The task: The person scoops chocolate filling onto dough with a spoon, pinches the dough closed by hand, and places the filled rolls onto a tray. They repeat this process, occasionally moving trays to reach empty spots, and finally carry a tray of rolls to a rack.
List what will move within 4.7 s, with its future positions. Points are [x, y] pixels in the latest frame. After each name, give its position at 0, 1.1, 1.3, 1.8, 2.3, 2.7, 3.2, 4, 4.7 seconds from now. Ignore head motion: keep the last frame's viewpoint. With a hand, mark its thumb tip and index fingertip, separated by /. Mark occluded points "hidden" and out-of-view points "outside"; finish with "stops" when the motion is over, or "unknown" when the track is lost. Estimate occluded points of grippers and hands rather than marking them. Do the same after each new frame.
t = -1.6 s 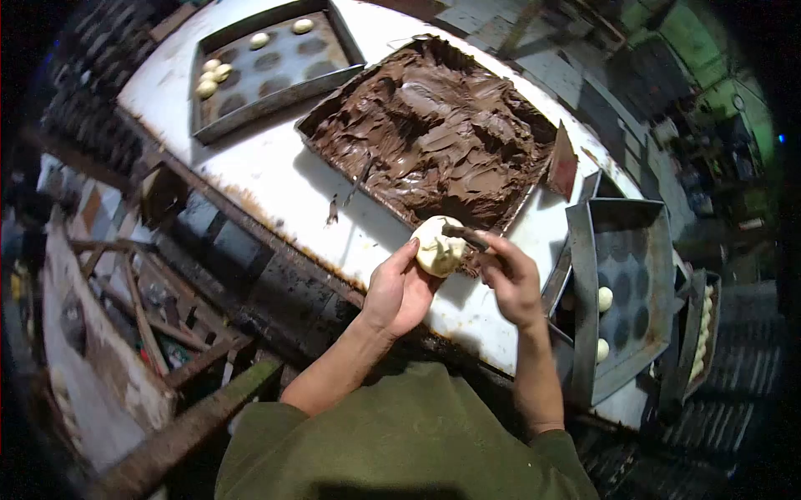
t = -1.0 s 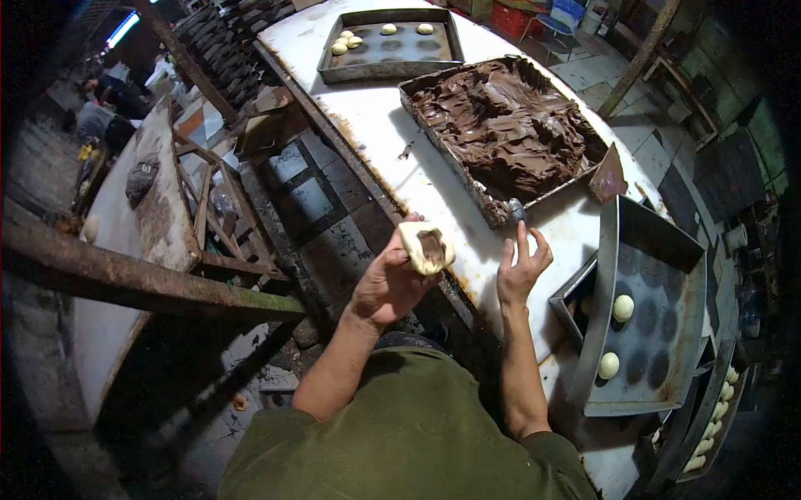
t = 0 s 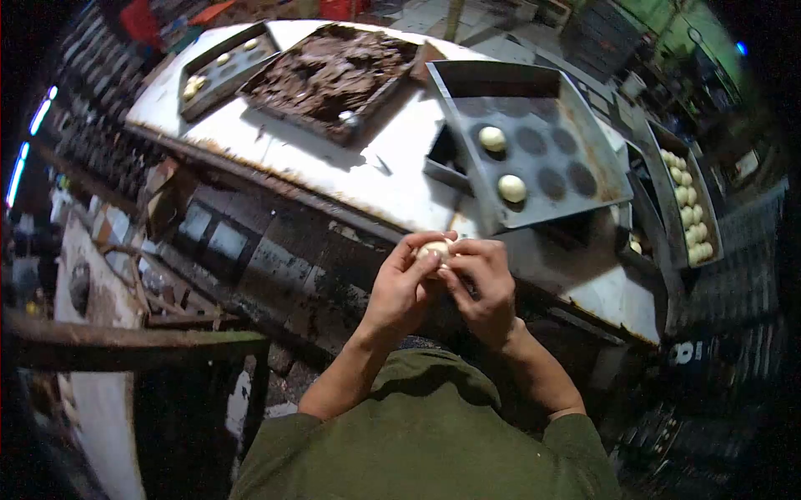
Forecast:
metal spoon: [367, 144] [367, 144] [367, 144] [367, 144] [367, 144] [367, 144] [367, 144] [367, 144] [347, 88]
pale dough ball: [434, 254] [596, 277] [607, 279] [591, 287] [553, 181] stops
pale dough ball: hidden hidden hidden hidden hidden hidden [701, 239] [546, 168] [330, 130]
left hand: [430, 249]/[442, 232] [594, 282]/[600, 266] [568, 280]/[568, 268] [504, 280]/[514, 269] [514, 268]/[519, 255] [589, 296]/[585, 287] [606, 303]/[601, 278] [357, 310]/[351, 282] [334, 133]/[339, 119]
right hand: [442, 269]/[451, 258] [590, 272]/[593, 270] [611, 266]/[614, 268] [593, 268]/[596, 266] [551, 175]/[555, 164] [677, 174]/[676, 172] [705, 232]/[709, 235] [296, 253]/[301, 245] [340, 83]/[341, 74]

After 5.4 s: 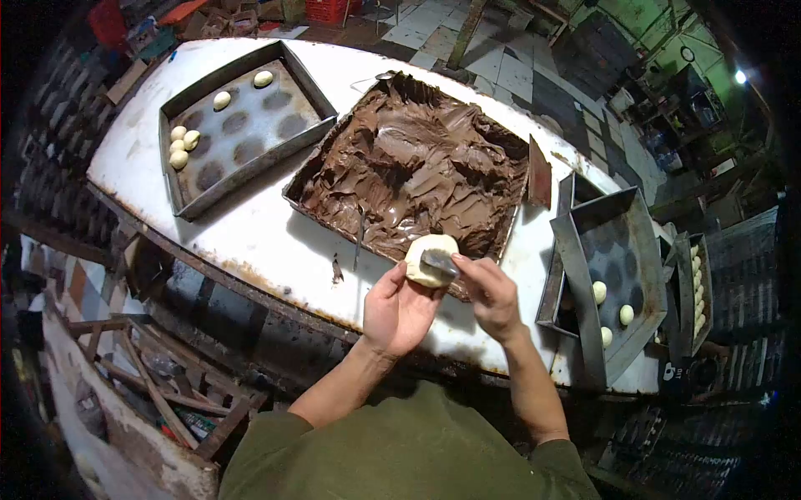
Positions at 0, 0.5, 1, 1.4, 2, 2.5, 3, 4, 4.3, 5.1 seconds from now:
metal spoon: [456, 269] [500, 291] [498, 304] stops
pale dough ball: [431, 260] [451, 341] [479, 417] [520, 443] [623, 399] [621, 375] [616, 344] [570, 237] [580, 236] [583, 235]
left hand: [401, 257]/[433, 240] [473, 379]/[435, 326] [488, 438]/[495, 421] [538, 469]/[539, 456] [643, 420]/[648, 413] [669, 394]/[671, 387] [649, 367]/[655, 359] [600, 306]/[589, 283] [640, 347]/[625, 318] [653, 424]/[650, 406]
right hand: [468, 276]/[457, 253] [509, 308]/[515, 289] [511, 445]/[514, 447] [543, 473]/[549, 475] [639, 417]/[644, 414] [656, 392]/[662, 386] [639, 359]/[640, 355] [580, 245]/[585, 229] [604, 254]/[615, 228] [706, 313]/[708, 310]

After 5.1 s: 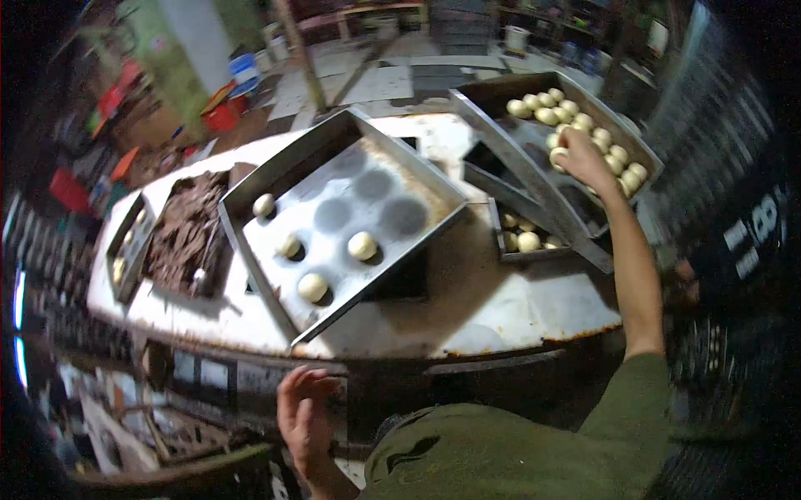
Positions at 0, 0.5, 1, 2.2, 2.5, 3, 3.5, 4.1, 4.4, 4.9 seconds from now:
metal spoon: [215, 292] [215, 292] [215, 292] [188, 242] [157, 281] [191, 290] [179, 328] [182, 297] [170, 330] [211, 284]
pale dough ball: [559, 157] outside [191, 446] [143, 295] [133, 279] [173, 276] [145, 321] [143, 332] [149, 333] [143, 337]
left hand: [306, 397]/[297, 361] outside/[253, 495] [179, 451]/[182, 426] [139, 297]/[146, 288] [130, 283]/[132, 271] [158, 331]/[158, 323] [132, 312]/[146, 303] [134, 331]/[139, 318] [139, 327]/[146, 318] [133, 339]/[142, 323]
right hand: [563, 150]/[564, 141] outside [162, 389]/[162, 399] [178, 243]/[183, 242] [152, 278]/[141, 273] [187, 305]/[182, 298] [169, 332]/[169, 328] [178, 311]/[173, 303] [158, 330]/[165, 330] [205, 290]/[202, 281]

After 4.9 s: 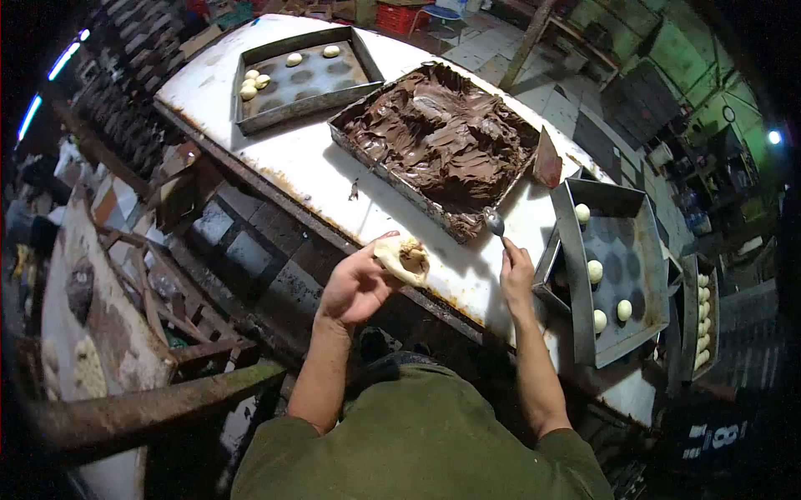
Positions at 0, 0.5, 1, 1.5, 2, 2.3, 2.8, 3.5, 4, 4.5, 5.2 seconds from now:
pale dough ball: [403, 259] [464, 336] [471, 403] [534, 443] [635, 425] [638, 408] [642, 375] [609, 281] [618, 266] stops
left hand: [379, 251]/[400, 230] [459, 337]/[469, 305] [482, 408]/[482, 386] [538, 450]/[549, 434] [638, 430]/[648, 422] [657, 418]/[663, 408] [653, 382]/[663, 371] [618, 270]/[620, 270] [624, 267]/[617, 260] [639, 341]/[631, 325] [623, 416]/[626, 406]
right hand: [506, 250]/[506, 236] [468, 309]/[455, 310] [489, 410]/[483, 396] [539, 444]/[543, 439] [635, 428]/[638, 423] [653, 414]/[658, 410] [642, 379]/[645, 372] [625, 270]/[631, 267] [620, 267]/[624, 256] [684, 288]/[685, 281] [702, 359]/[703, 358]

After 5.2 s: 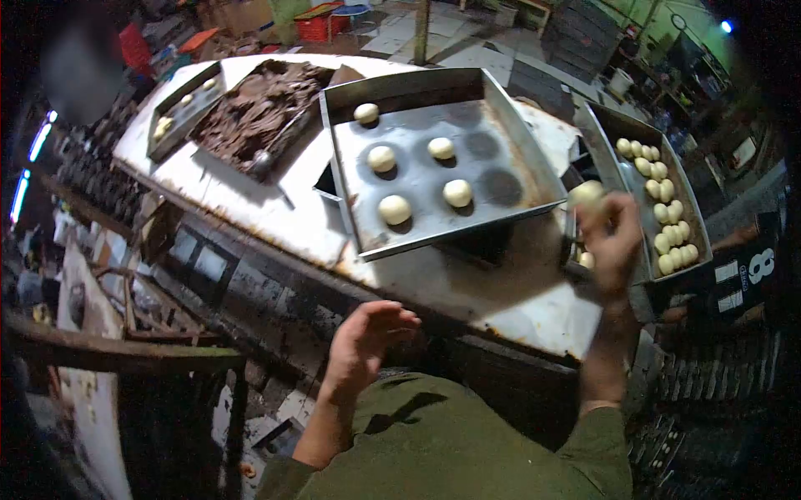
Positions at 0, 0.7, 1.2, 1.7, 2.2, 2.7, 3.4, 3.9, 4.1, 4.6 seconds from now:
metal spoon: [275, 181] [275, 181] [257, 180] [288, 119] [271, 121] [221, 129] [272, 168] [276, 176] stops
pale dough ball: [586, 196] [215, 313] [241, 220] [190, 157] [189, 145] [186, 136] [154, 211] [187, 273] [191, 281] [364, 338]
left hand: [358, 311]/[394, 302] [222, 306]/[228, 289] [254, 223]/[252, 211] [195, 156]/[207, 152] [195, 142]/[205, 139] [184, 140]/[196, 128] [148, 212]/[159, 193] [201, 266]/[214, 249] [200, 282]/[216, 261] [364, 342]/[379, 330]
right hand: [580, 202]/[594, 204] [204, 260]/[210, 266] [251, 179]/[245, 161] [264, 110]/[268, 108] [252, 114]/[255, 114] [211, 125]/[204, 116] [257, 174]/[256, 160] [193, 290]/[188, 277] [209, 290]/[209, 278] [380, 341]/[388, 325]

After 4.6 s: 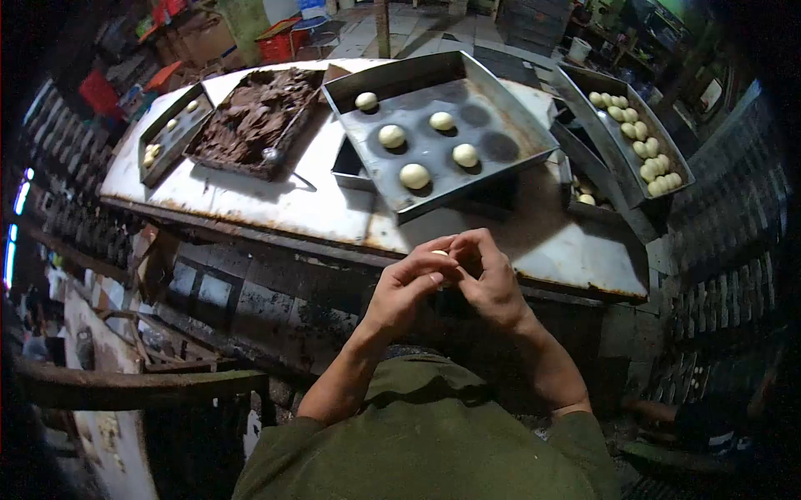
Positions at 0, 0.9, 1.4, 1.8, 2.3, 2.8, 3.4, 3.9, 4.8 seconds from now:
pale dough ball: [441, 256] [386, 183] [412, 163] [502, 167] [502, 148] [444, 112] [407, 93] [414, 89] [414, 89]
left hand: [435, 269]/[448, 252] [379, 178]/[393, 163] [401, 166]/[418, 160] [496, 156]/[504, 156] [499, 151]/[505, 142] [356, 106]/[371, 100] [282, 130]/[298, 121] [332, 149]/[327, 133] [350, 298]/[390, 284]
right hand: [449, 266]/[452, 250] [392, 188]/[401, 172] [407, 172]/[419, 158] [492, 187]/[505, 171] [497, 157]/[509, 148] [363, 100]/[361, 83] [401, 98]/[400, 88] [453, 72]/[450, 53] [416, 273]/[424, 260]

